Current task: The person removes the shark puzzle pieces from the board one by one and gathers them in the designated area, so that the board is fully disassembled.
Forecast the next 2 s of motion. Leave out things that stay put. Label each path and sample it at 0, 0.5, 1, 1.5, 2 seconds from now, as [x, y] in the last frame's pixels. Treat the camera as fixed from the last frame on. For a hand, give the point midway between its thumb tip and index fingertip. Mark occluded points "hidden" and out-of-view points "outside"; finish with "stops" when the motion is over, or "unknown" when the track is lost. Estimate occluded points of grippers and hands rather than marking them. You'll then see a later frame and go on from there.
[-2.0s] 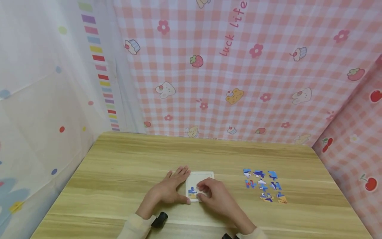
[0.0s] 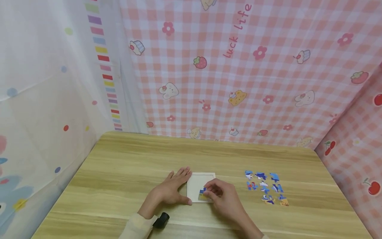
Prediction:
blue and yellow puzzle piece: [203, 194] [219, 194] [235, 195] [252, 194] hidden
right hand: [203, 187] [218, 188] [233, 188] [249, 188] unknown

